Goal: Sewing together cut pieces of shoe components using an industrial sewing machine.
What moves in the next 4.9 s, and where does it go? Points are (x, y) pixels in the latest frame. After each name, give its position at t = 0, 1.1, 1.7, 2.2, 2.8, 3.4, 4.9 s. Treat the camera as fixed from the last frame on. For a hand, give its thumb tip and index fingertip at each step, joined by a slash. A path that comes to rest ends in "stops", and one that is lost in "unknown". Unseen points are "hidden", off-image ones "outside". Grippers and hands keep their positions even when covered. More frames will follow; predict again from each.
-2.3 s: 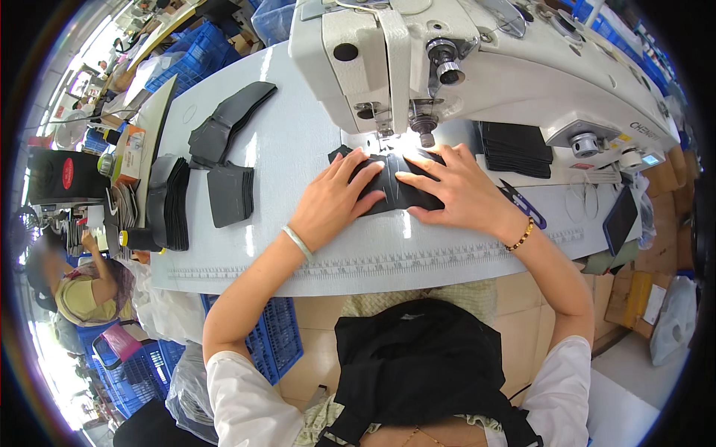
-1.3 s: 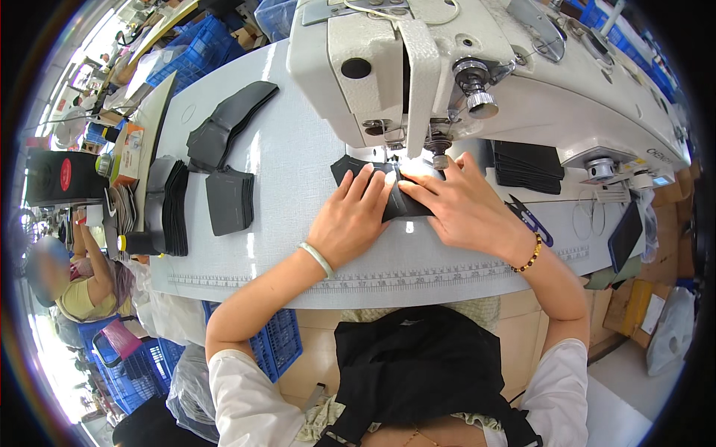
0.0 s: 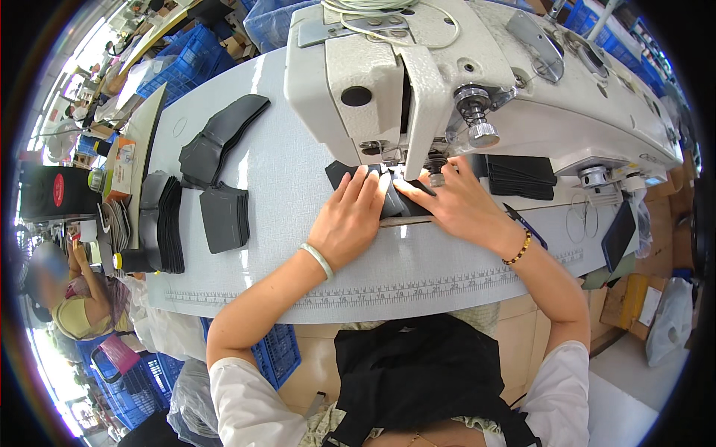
left hand: (372, 212)/(375, 191) (366, 212)/(386, 181) (368, 210)/(386, 181) (369, 209)/(386, 180) (371, 206)/(383, 182) stops

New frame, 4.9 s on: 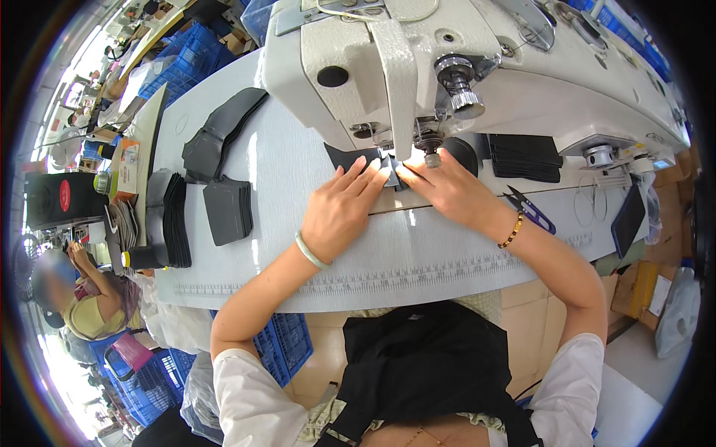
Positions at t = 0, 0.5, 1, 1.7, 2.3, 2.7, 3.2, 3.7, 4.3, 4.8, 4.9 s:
left hand: (364, 194)/(382, 171) (362, 192)/(380, 169) (353, 196)/(381, 173) (360, 196)/(376, 179) (362, 187)/(376, 171) (358, 183)/(373, 169) (356, 185)/(376, 169) (356, 180)/(372, 166) (353, 173)/(369, 160) stops
right hand: (422, 188)/(406, 171) (421, 184)/(405, 168) (434, 181)/(407, 172) (425, 186)/(414, 179) (424, 182)/(417, 172) (424, 179)/(416, 170) (425, 177)/(422, 169) (428, 173)/(426, 168) (423, 168)/(429, 165) stops

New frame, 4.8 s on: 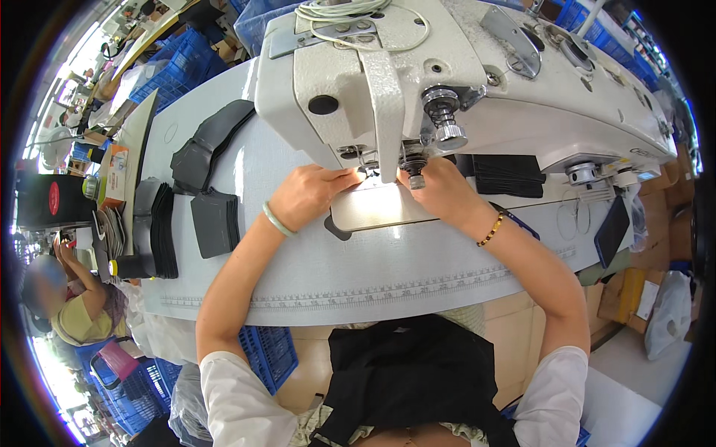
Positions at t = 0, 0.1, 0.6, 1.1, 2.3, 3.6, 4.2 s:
black leather shoe panel with center seam: hidden hidden hidden hidden (349, 198) (366, 203) (376, 207)
left hand: (340, 187)/(357, 175) (339, 185)/(356, 173) (335, 179)/(356, 165) (335, 180)/(355, 168) (329, 221)/(323, 240) (358, 177)/(353, 170) (363, 178)/(354, 168)
right hand: (407, 180)/(411, 181) (407, 180)/(412, 181) (405, 177)/(413, 178) (411, 178)/(418, 180) (392, 201)/(410, 204) (381, 193)/(407, 170) (386, 173)/(413, 180)

